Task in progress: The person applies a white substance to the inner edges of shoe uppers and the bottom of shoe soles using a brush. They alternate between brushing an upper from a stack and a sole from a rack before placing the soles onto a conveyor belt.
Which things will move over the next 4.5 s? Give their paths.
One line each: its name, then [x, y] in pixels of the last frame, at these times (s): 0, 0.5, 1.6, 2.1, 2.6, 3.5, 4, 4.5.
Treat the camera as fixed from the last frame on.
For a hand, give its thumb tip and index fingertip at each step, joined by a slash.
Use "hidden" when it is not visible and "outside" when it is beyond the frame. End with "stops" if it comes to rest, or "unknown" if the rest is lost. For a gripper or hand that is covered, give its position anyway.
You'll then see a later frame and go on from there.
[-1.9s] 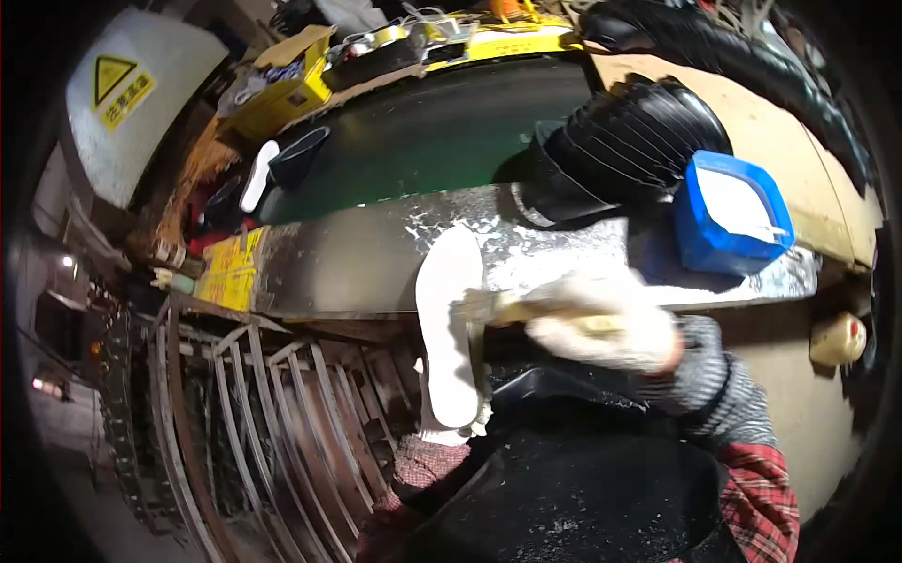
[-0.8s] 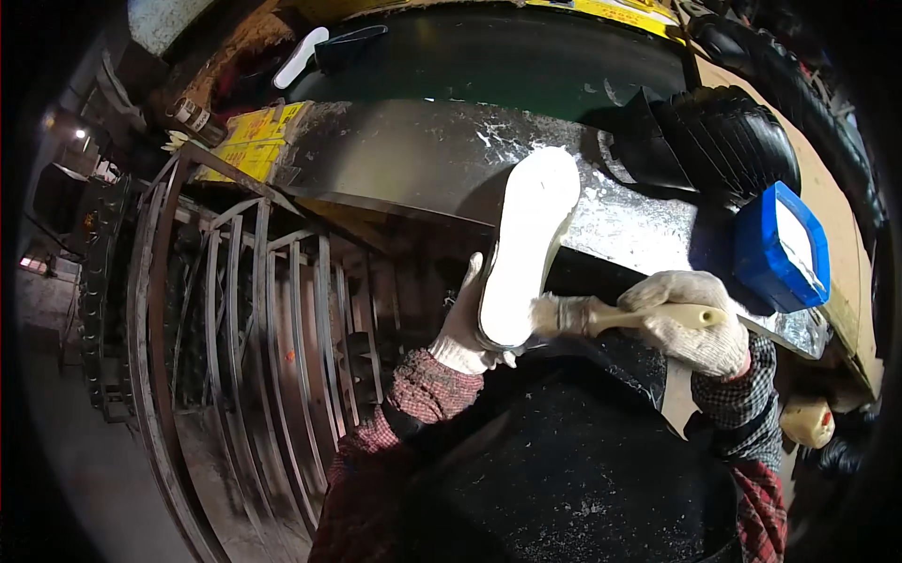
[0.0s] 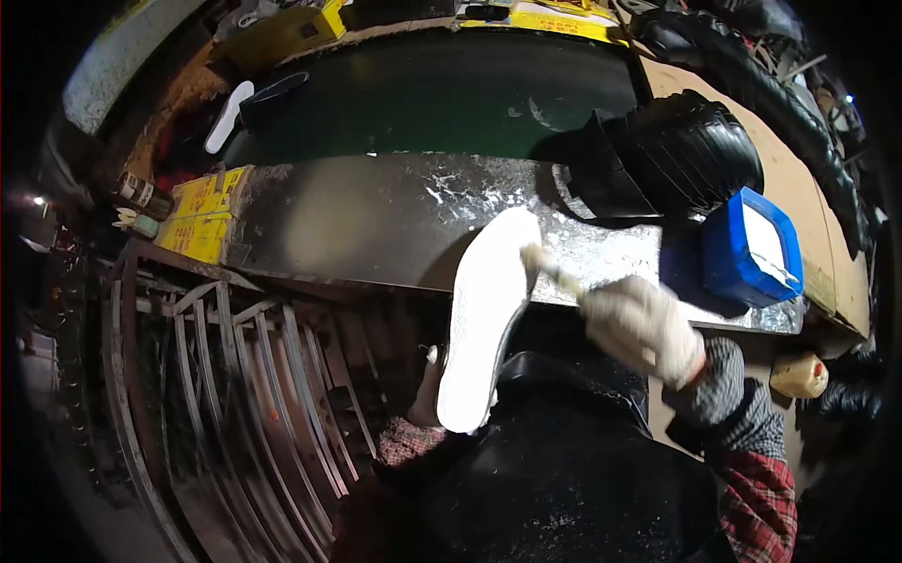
wooden-handled glue brush: [567, 279] [624, 280] [799, 309] [546, 173] [399, 294] [672, 321] [665, 211] [628, 266]
white sole on shoe last: [486, 317] [389, 223] [274, 97] stops
black shoe upper: [589, 172] [589, 172] [426, 307] [439, 277] [481, 194] [446, 224] [456, 274] [296, 97]
left hand: [418, 342]/[491, 350] [355, 255]/[402, 266] [419, 337]/[417, 297] [447, 302]/[441, 266] [492, 276]/[489, 258] [500, 282]/[503, 279] [496, 301]/[499, 276] [351, 151]/[376, 154]
right hand: [603, 320]/[591, 295] [646, 329]/[644, 304] [804, 319]/[804, 316] [594, 209]/[580, 179] [443, 356]/[433, 286] [688, 362]/[677, 330] [669, 251]/[670, 220] [657, 290]/[655, 267]

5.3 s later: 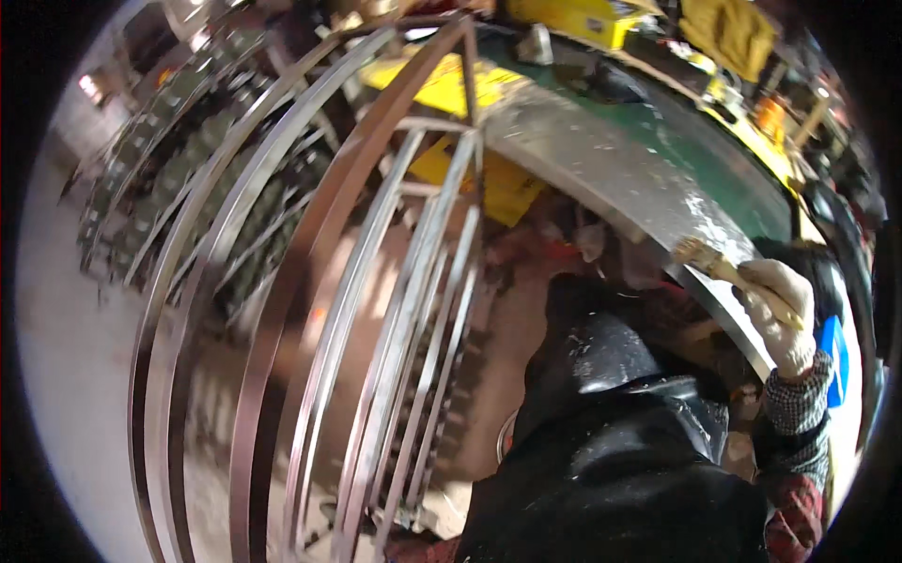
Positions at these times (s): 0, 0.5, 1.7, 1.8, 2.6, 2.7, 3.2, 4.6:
wooden-handled glue brush: [730, 276] [754, 303] [832, 384] [798, 327] [759, 338] [765, 321] [732, 364] [809, 350]
white sole on shoe last: hidden hidden [686, 288] [680, 288] [696, 299] [696, 301] [693, 298] [656, 137]
left hand: [396, 442]/[401, 440] [414, 416]/[426, 412] [643, 283]/[676, 324] [632, 282]/[672, 312] [635, 295]/[677, 319] [639, 294]/[680, 317] [636, 293]/[673, 313] [642, 150]/[648, 160]
right hand: [751, 299]/[749, 276] [764, 321]/[764, 307] [844, 387]/[838, 385] [819, 346]/[814, 340] [768, 342]/[766, 345] [772, 327]/[768, 331] [758, 376]/[752, 363] [810, 377]/[814, 365]

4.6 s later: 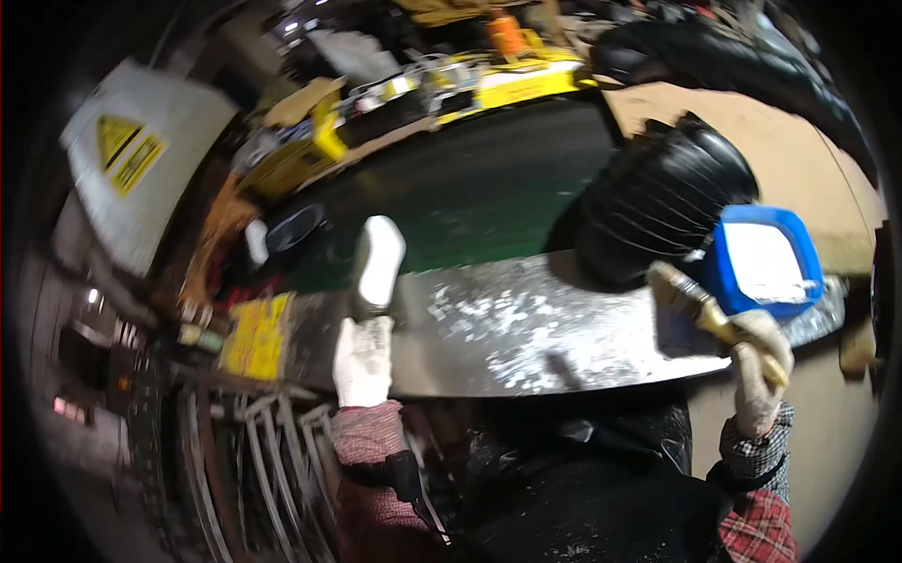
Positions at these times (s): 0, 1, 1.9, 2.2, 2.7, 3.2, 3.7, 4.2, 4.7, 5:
wooden-handled glue brush: [712, 318] [825, 303] [514, 323] [388, 465] [605, 383] [563, 418] [591, 363] [449, 373] [366, 381] [386, 349]
white sole on shoe last: [376, 265] [330, 226] stops
black shoe upper: hidden [405, 343] [449, 358] [493, 300] [464, 304] [419, 356] [321, 213] stops
left hand: [359, 314]/[377, 307] [357, 386]/[383, 357] [437, 393]/[433, 372] [464, 392]/[475, 386] [455, 367]/[465, 376] [440, 392]/[436, 363] [368, 287]/[372, 276] [314, 519]/[314, 532] [320, 510]/[326, 506] [434, 478]/[435, 478]
right hand: [737, 352]/[736, 329] [823, 299]/[826, 294] [529, 331]/[523, 312] [414, 493]/[398, 461] [633, 380]/[628, 366] [597, 461]/[577, 444] [606, 388]/[606, 358] [476, 396]/[463, 360] [389, 426]/[384, 393] [440, 421]/[402, 400]

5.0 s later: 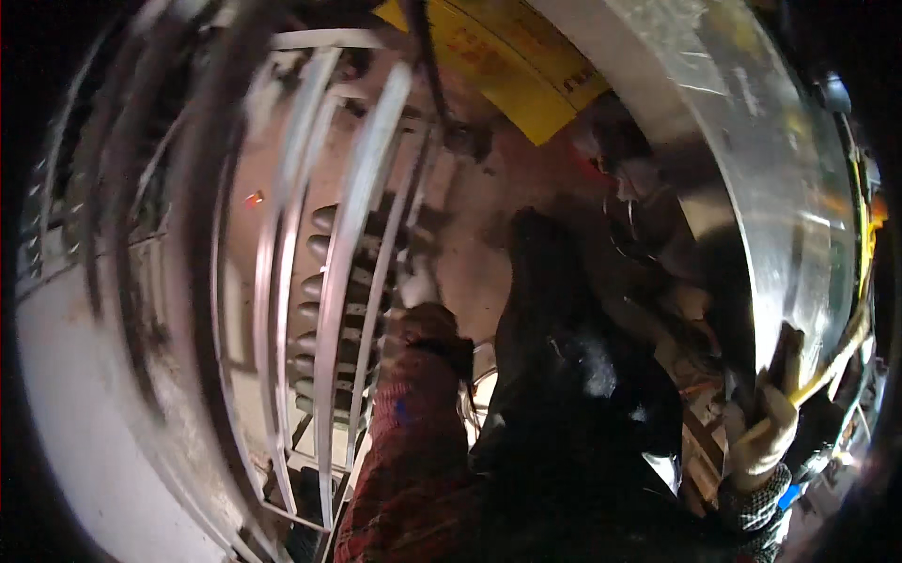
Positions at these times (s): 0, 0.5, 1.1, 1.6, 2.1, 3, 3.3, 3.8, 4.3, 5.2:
wooden-handled glue brush: [820, 376] [826, 373] [832, 370] [780, 517] [770, 515] [751, 504] [723, 517] [801, 427] [755, 474] [777, 505]
white sole on shoe last: hidden hidden [563, 308] [723, 308] [689, 310] [697, 342] [712, 332] [693, 354] [707, 299] hidden
black shoe upper: hidden hidden [800, 402] [800, 402] [800, 402] [800, 402] [800, 402] [800, 402] [800, 402] [841, 427]
left hand: [455, 256]/[449, 252] [440, 229]/[443, 232] [532, 400]/[557, 354] [750, 444]/[745, 412] [699, 388]/[690, 426] [692, 365]/[707, 403] [712, 380]/[727, 401] [692, 375]/[690, 418] [725, 355]/[735, 378] [843, 432]/[849, 411]
right hand: [740, 415]/[771, 395] [753, 382]/[770, 369] [786, 407]/[813, 392] [778, 523]/[780, 514] [773, 525]/[773, 514] [766, 499]/[765, 485] [724, 530]/[730, 511] [790, 443]/[796, 431] [736, 496]/[748, 488] [776, 510]/[777, 505]

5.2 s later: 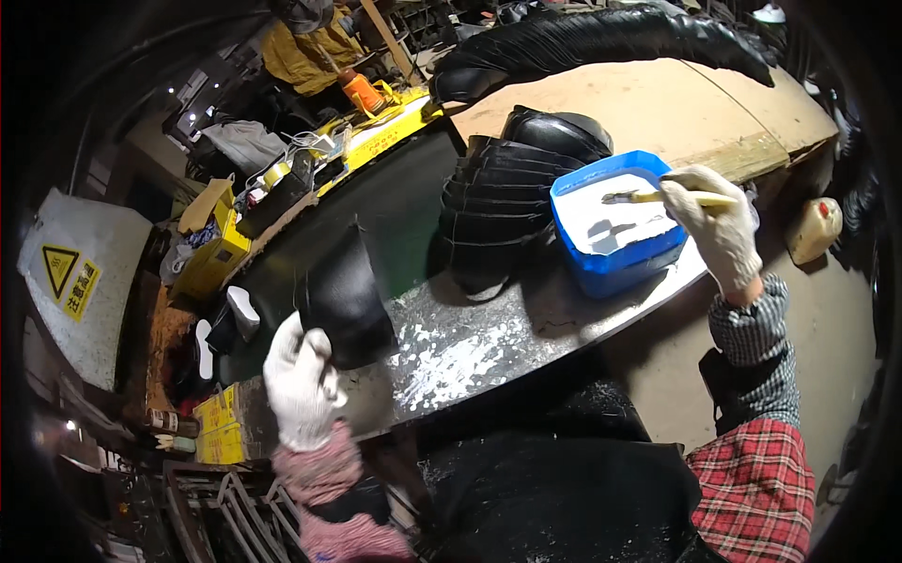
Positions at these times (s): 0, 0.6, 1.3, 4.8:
wooden-handled glue brush: [660, 197] [695, 232] [416, 378] [335, 369]
black shoe upper: [342, 300] [385, 358] [340, 421] hidden
left hand: [315, 332]/[318, 314] [354, 368]/[346, 342] [361, 428]/[354, 412] [435, 528]/[430, 530]
right hand: [665, 195]/[665, 188] [712, 239]/[710, 226] [430, 359]/[427, 347] [390, 438]/[379, 427]

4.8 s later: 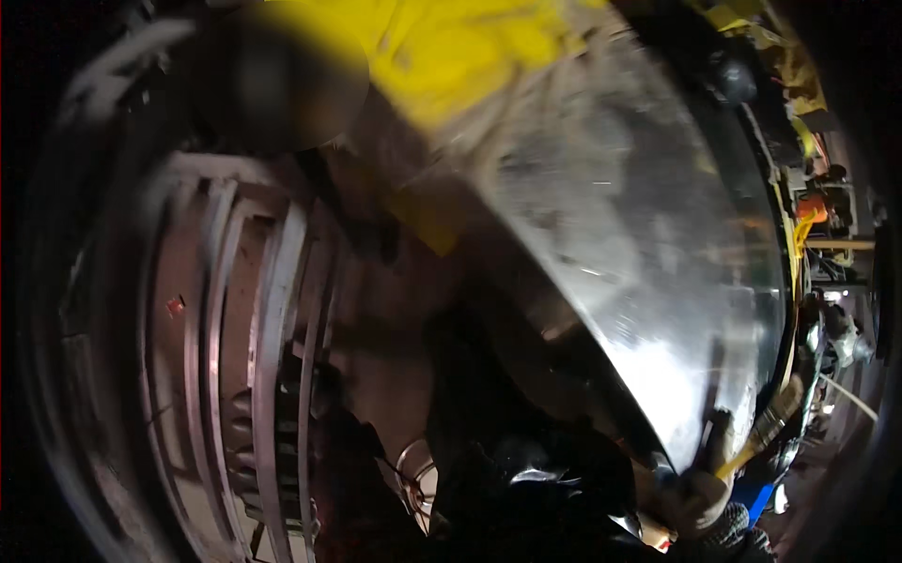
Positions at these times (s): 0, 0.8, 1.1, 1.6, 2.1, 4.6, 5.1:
wooden-handled glue brush: [754, 443] [746, 518] [753, 527] [747, 538] [720, 540] [742, 533] [745, 525]
white sole on shoe last: hidden outside [729, 540] [675, 510] [670, 495] [834, 250] [834, 250]
black shoe upper: hidden hidden hidden hidden hidden [744, 437] [804, 492]
left hand: [316, 373]/[311, 372] outside/[638, 553] outside/[706, 518] [631, 510]/[624, 515] [597, 490]/[620, 499] [759, 419]/[753, 416] [789, 497]/[797, 484]
right hand: [659, 491]/[677, 484] [734, 532]/[745, 523] [761, 530]/[757, 524] [748, 549]/[745, 542] [736, 534]/[734, 520] [734, 555]/[742, 542] [748, 528]/[747, 526]

